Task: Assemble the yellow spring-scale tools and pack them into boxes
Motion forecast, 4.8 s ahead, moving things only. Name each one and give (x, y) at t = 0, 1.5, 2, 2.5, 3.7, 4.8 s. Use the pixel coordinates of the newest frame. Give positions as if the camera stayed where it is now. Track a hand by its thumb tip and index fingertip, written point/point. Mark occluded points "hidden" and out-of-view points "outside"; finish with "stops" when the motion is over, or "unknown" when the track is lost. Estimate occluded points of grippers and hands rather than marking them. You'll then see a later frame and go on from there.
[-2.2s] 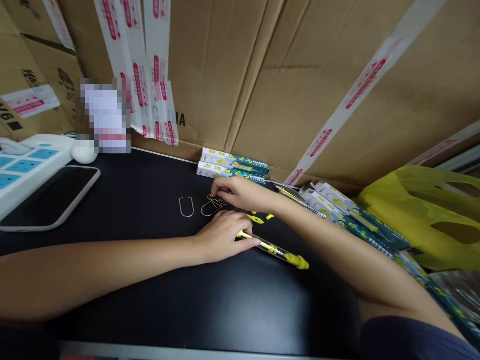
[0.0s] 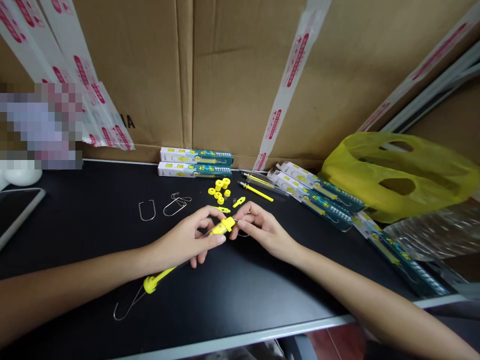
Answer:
yellow spring scale with clear tube: (187, 256) (194, 266) (194, 264) (195, 270) (192, 266) (191, 259)
U-shaped metal wire handle: (245, 233) (247, 248) (246, 244) (235, 243) (236, 225) (240, 219)
left hand: (226, 237)/(225, 223) (229, 238)/(229, 246) (227, 235)/(227, 242) (227, 237)/(223, 249) (224, 224)/(220, 241) (221, 222)/(208, 251)
right hand: (239, 221)/(239, 221) (233, 245)/(224, 232) (239, 237)/(236, 227) (235, 234)/(235, 233) (222, 228)/(231, 233) (229, 231)/(237, 237)

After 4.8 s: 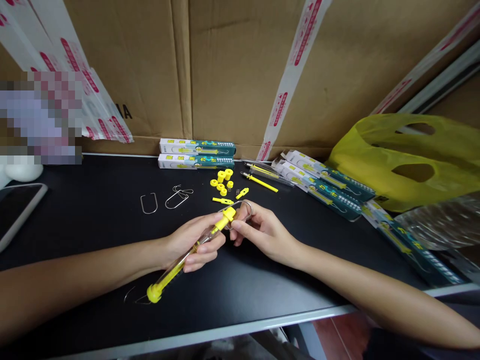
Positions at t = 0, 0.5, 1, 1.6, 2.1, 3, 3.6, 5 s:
yellow spring scale with clear tube: (193, 251) (197, 252) (208, 242) (221, 234) (241, 216) (260, 215) (275, 201) (234, 224)
U-shaped metal wire handle: (243, 210) (243, 206) (245, 217) (241, 216) (257, 200) (266, 197) (284, 183) (250, 205)
left hand: (224, 213)/(210, 243) (223, 213)/(230, 238) (226, 213)/(230, 223) (228, 221)/(229, 229) (242, 238)/(241, 232) (247, 271)/(239, 283) (244, 278)/(219, 291) (233, 232)/(228, 225)
right hand: (231, 222)/(240, 228) (235, 218)/(243, 221) (249, 220)/(260, 224) (244, 210)/(234, 205) (262, 182)/(245, 191) (277, 172)/(258, 186) (300, 152)/(280, 171) (259, 194)/(246, 197)

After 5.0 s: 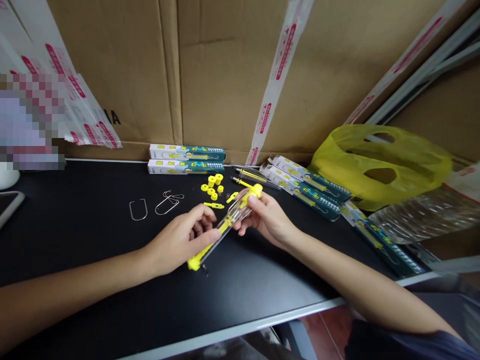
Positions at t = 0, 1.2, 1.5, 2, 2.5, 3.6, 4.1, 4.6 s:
yellow spring scale with clear tube: (224, 228) (189, 206) (185, 205) (185, 222) (189, 227) (184, 257) (187, 258) (225, 191)
white and teal product box: (311, 178) (250, 220) (254, 212) (254, 224) (257, 225) (282, 224) (273, 231) (302, 199)
left hand: (223, 236)/(219, 229) (209, 207)/(197, 210) (209, 207)/(202, 208) (212, 206)/(203, 214) (225, 233)/(213, 211) (223, 253)/(225, 230) (227, 259)/(225, 222) (197, 189)/(197, 193)
right hand: (247, 199)/(236, 201) (240, 225)/(237, 212) (245, 221)/(236, 202) (246, 232)/(227, 207) (241, 236)/(226, 204) (232, 248)/(226, 231) (229, 244)/(218, 235) (255, 198)/(251, 186)

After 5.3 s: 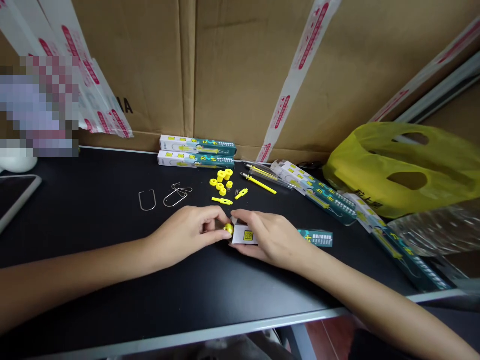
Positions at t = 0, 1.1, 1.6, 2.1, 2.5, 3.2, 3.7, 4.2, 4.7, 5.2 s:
white and teal product box: (283, 236) (282, 241) (286, 230) (283, 236) (281, 239) (280, 232) (279, 236) (281, 233) (279, 235) (274, 227)
left hand: (231, 234)/(226, 232) (231, 236)/(229, 238) (229, 229)/(226, 221) (227, 227)/(222, 238) (228, 238)/(221, 244) (226, 222)/(219, 236) (228, 229)/(223, 242) (219, 234)/(226, 215) (222, 231)/(224, 231) (226, 225)/(222, 224)
right hand: (234, 242)/(233, 219) (230, 249)/(236, 231) (238, 237)/(244, 217) (235, 245)/(236, 222) (231, 249)/(233, 229) (237, 240)/(233, 219) (234, 243)/(231, 223) (236, 240)/(235, 222) (233, 244)/(232, 225) (233, 237)/(229, 212)

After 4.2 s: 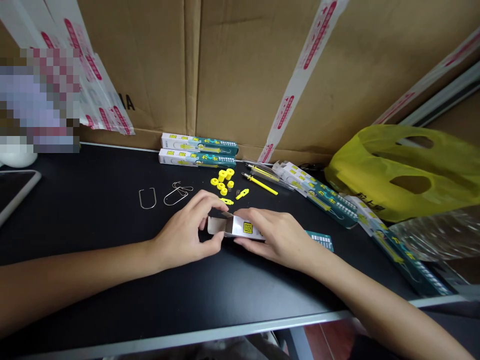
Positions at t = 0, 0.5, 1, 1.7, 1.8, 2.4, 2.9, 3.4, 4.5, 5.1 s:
white and teal product box: (282, 234) (280, 237) (274, 228) (274, 231) (274, 232) (270, 233) (248, 203) (246, 193) (203, 141) (199, 144)
left hand: (220, 234)/(227, 215) (223, 230)/(224, 231) (227, 225)/(222, 223) (227, 224)/(217, 226) (228, 226)/(218, 230) (227, 225)/(211, 226) (204, 189)/(192, 198) (206, 186)/(190, 192) (163, 136)/(152, 132) (170, 149)/(167, 137)
right hand: (236, 241)/(236, 222) (233, 244)/(233, 225) (234, 238)/(229, 212) (234, 238)/(229, 213) (233, 239)/(228, 214) (229, 242)/(227, 212) (278, 184)/(283, 201) (304, 161)/(280, 176) (239, 154)/(244, 155) (226, 156)/(238, 152)

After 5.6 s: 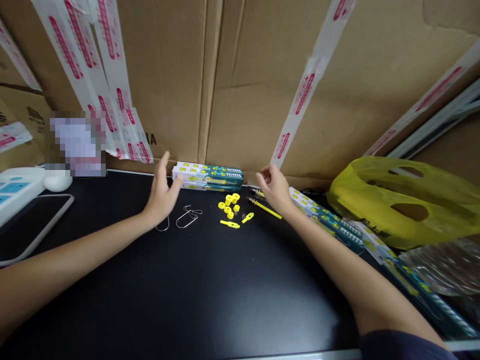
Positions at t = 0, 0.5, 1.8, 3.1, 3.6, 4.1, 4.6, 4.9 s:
yellow rod with spring: (265, 208) (262, 205) (226, 244) (224, 235) (225, 244) (226, 256) (226, 242) (224, 248)
yellow round cap: (221, 205) (221, 205) (221, 205) (237, 228) (229, 244) (217, 252) hidden hidden
left hand: (184, 179)/(174, 156) (222, 267)/(236, 271) (225, 247)/(218, 249) (221, 236)/(218, 239) (221, 245)/(222, 246) (225, 261)/(223, 250) (223, 245)/(222, 246) (225, 250)/(221, 250)
right hand: (257, 177)/(259, 176) (258, 206)/(264, 207) (242, 226)/(244, 232) (240, 231)/(245, 230) (228, 250)/(228, 237) (225, 259)/(226, 260) (235, 240)/(237, 240) (230, 249)/(231, 248)

